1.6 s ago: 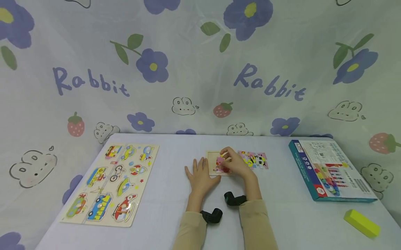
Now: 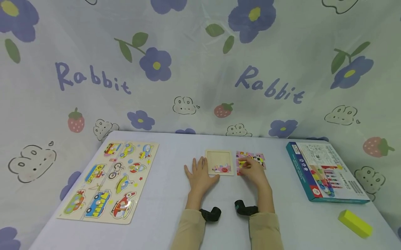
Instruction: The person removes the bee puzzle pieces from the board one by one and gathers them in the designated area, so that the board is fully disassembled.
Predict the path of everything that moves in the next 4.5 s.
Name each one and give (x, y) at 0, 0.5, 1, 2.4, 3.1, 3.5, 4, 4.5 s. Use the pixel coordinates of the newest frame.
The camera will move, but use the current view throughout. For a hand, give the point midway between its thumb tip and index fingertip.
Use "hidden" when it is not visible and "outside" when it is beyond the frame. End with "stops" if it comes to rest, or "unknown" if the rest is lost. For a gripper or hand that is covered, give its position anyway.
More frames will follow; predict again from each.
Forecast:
pink bee puzzle edge piece: (217, 169) (217, 169) (218, 169) (244, 162) (251, 168) (251, 169) stops
right hand: (237, 166) (221, 167) (216, 171) (244, 163) (252, 168) (252, 170) (252, 170) (250, 166)

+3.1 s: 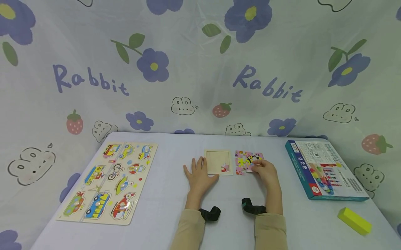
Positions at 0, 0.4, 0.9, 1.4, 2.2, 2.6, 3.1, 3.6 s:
right hand: (251, 167) (251, 169) (252, 169) (249, 165) (223, 166) (220, 168) (221, 169) (221, 166)

